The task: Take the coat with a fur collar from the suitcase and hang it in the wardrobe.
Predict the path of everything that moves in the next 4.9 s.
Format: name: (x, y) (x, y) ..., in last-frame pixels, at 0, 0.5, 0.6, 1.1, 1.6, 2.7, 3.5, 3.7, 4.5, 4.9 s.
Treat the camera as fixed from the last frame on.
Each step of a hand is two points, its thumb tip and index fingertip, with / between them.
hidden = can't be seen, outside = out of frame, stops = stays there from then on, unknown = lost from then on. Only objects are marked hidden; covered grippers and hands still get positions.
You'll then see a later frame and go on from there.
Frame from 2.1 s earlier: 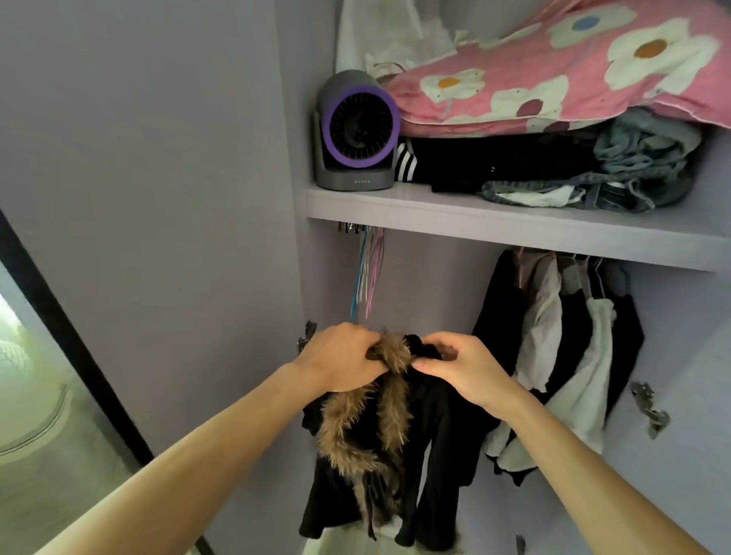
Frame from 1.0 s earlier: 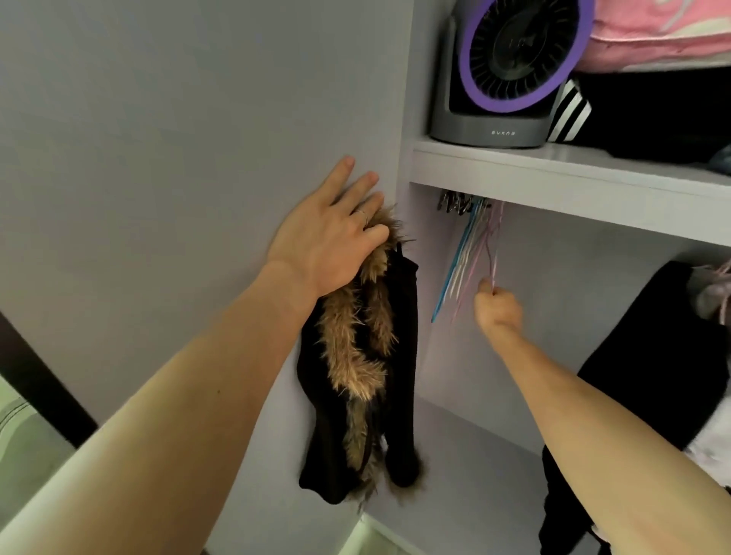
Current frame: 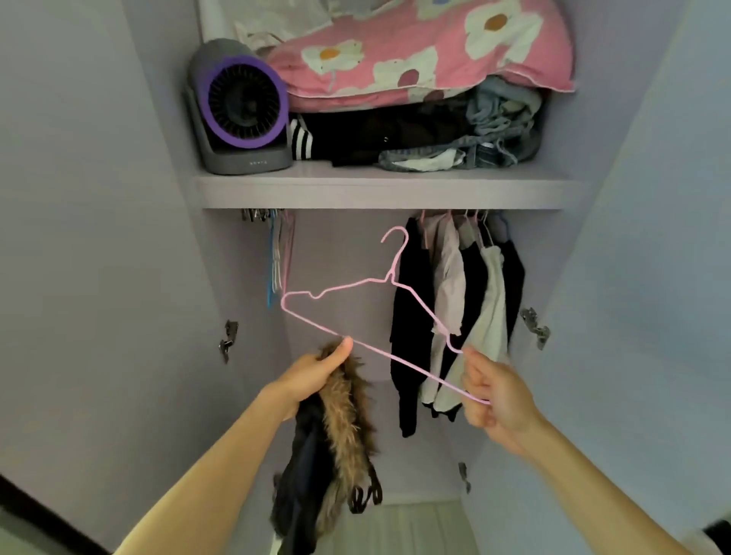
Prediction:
black coat with brown fur collar: (323, 446) (452, 454) (462, 454) (443, 439) (454, 414) (436, 402) (442, 388) (447, 387) (482, 414) (470, 418)
light pink notched hanger: (383, 315) (481, 351) (512, 370) (558, 374) (572, 350) (611, 285) (499, 314) (509, 316) (499, 307) (496, 314)
left hand: (357, 340)/(355, 363) (454, 346)/(457, 356) (480, 361)/(480, 373) (477, 388)/(486, 368) (409, 357)/(389, 321) (463, 295)/(458, 291) (392, 253)/(394, 273) (376, 267)/(366, 277) (446, 300)/(426, 319) (465, 304)/(473, 315)
right hand: (461, 353)/(495, 383) (523, 362)/(497, 367) (549, 334)/(521, 340) (546, 347)/(551, 352) (527, 335)/(541, 333) (651, 291)/(648, 305) (530, 317)/(542, 340) (542, 309)/(548, 332) (501, 278)/(504, 305) (484, 280)/(500, 318)

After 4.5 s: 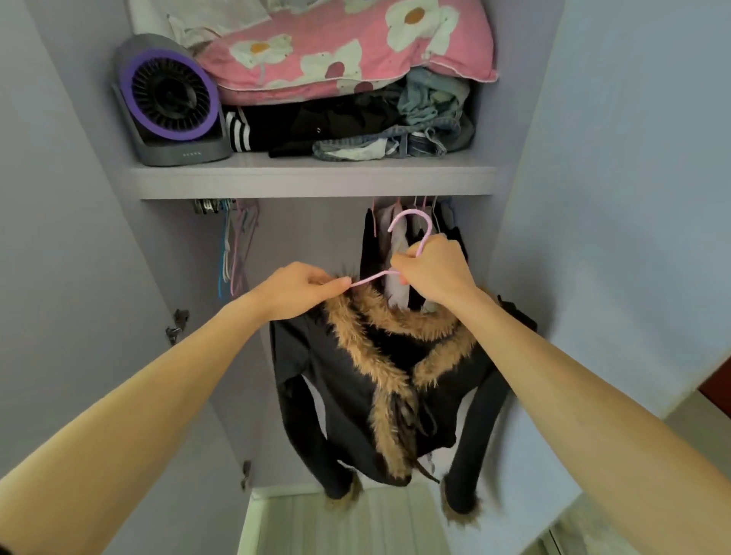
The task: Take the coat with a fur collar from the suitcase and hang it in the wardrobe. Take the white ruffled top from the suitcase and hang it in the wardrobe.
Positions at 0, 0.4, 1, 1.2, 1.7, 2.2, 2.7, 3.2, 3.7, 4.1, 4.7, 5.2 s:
black coat with brown fur collar: (383, 383) (369, 387) (331, 394) (323, 391) (366, 382) (357, 306) (353, 284) (353, 303) (354, 295) stops
light pink notched hanger: (394, 284) (390, 290) (374, 313) (359, 318) (357, 307) (372, 231) (370, 199) (364, 223) stops
left hand: (347, 279)/(335, 298) (365, 282)/(373, 292) (340, 298)/(340, 302) (324, 297)/(325, 300) (308, 239)/(307, 194) (308, 193)/(299, 162) (307, 193)/(297, 163) (307, 194)/(296, 161) (326, 290)/(334, 245) (468, 459)/(490, 439) outside outside
right hand: (399, 257)/(400, 282) (383, 259)/(398, 294) (421, 342)/(421, 332) (399, 342)/(409, 354) (370, 307)/(380, 320) (367, 263)/(362, 260) (360, 232)/(362, 225) (351, 255)/(362, 250) (375, 304)/(373, 297) (507, 536)/(502, 519) outside outside

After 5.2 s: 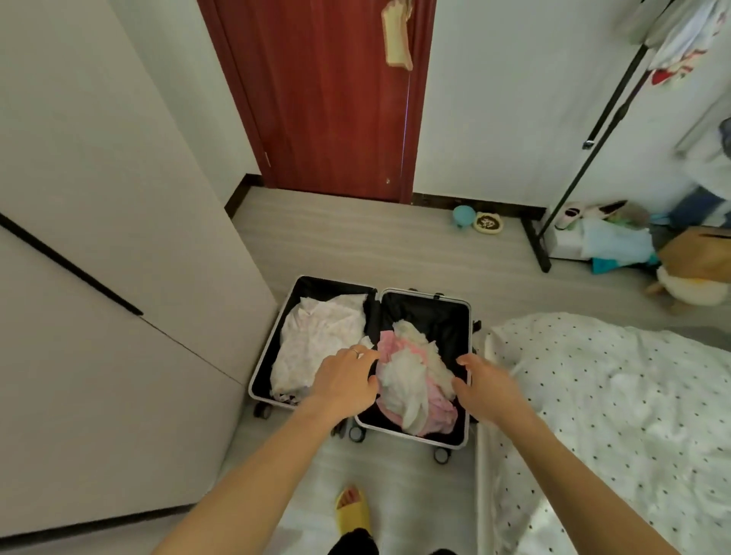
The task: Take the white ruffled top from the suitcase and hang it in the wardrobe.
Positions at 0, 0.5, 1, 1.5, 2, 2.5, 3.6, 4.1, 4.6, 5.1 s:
white ruffled top: (404, 387) (404, 387) (401, 382) (400, 355) (392, 372) outside hidden hidden hidden hidden
left hand: (374, 374)/(380, 350) (369, 382)/(365, 366) (369, 409)/(361, 392) (381, 362)/(378, 351) (393, 376)/(368, 324) outside unknown
right hand: (454, 378)/(458, 359) (423, 388)/(431, 377) (414, 394)/(417, 393) (420, 335)/(417, 349) (398, 321)/(410, 350) outside unknown

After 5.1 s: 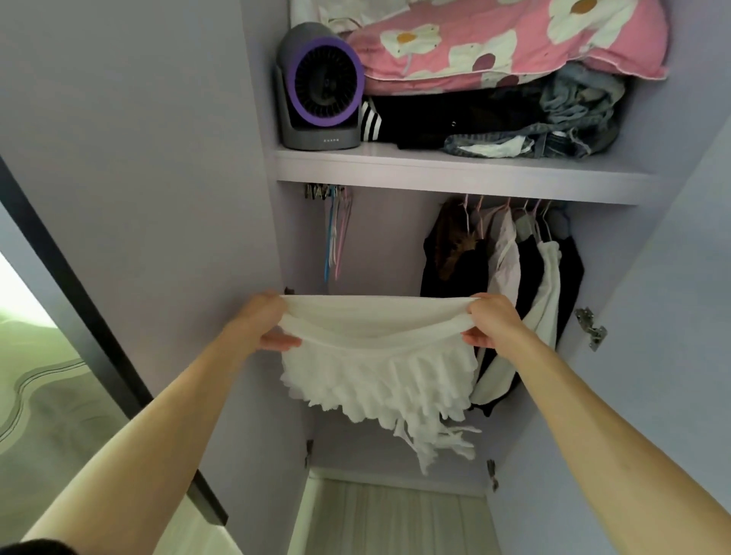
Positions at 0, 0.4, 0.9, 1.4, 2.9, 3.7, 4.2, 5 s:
white ruffled top: (379, 364) (372, 360) (314, 318) (277, 346) (420, 444) (375, 441) (377, 423) (381, 383)
pink hanger with small side hooks: hidden hidden hidden (338, 238) (424, 314) (526, 311) (518, 263) (441, 312)
left hand: (278, 308)/(290, 305) (303, 284)/(311, 278) (262, 221)/(267, 201) (256, 256)/(270, 227) (396, 345)/(420, 348) (395, 343)/(404, 353) (400, 317)/(404, 331) (396, 265)/(412, 274)
right hand: (475, 307)/(462, 301) (465, 306)/(457, 310) (381, 272)/(379, 274) (329, 264)/(330, 267) (470, 374)/(498, 417) (579, 338)/(578, 364) (552, 320)/(552, 343) (480, 343)/(487, 357)

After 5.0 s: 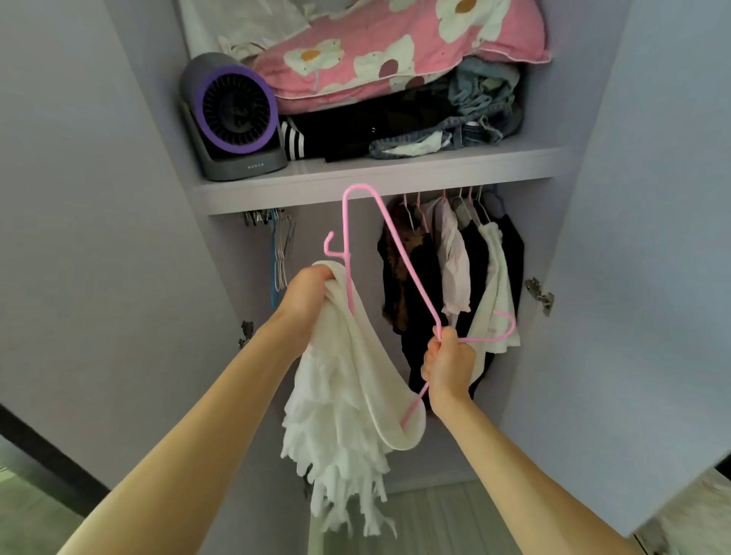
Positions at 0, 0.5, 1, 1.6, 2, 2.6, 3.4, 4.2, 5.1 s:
white ruffled top: (345, 400) (371, 397) (375, 382) (382, 380) (395, 384) (329, 394) (330, 360) (314, 351) (399, 322)
pink hanger with small side hooks: (394, 315) (408, 327) (416, 311) (391, 323) (387, 329) (434, 270) (401, 263) (431, 225) (417, 261)
left hand: (338, 279)/(354, 286) (266, 282)/(274, 296) (275, 290)/(276, 305) (242, 304)/(246, 319) (263, 312)/(260, 311) (335, 271)/(326, 285) (326, 226)/(332, 236) (310, 205)/(317, 229) (280, 216)/(291, 222)
right hand: (438, 336)/(445, 348) (460, 323)/(474, 351) (469, 309)/(481, 339) (434, 311)/(460, 332) (422, 314)/(444, 333) (474, 287)/(484, 301) (437, 293)/(439, 304) (473, 256)/(475, 268) (465, 261)/(482, 284)

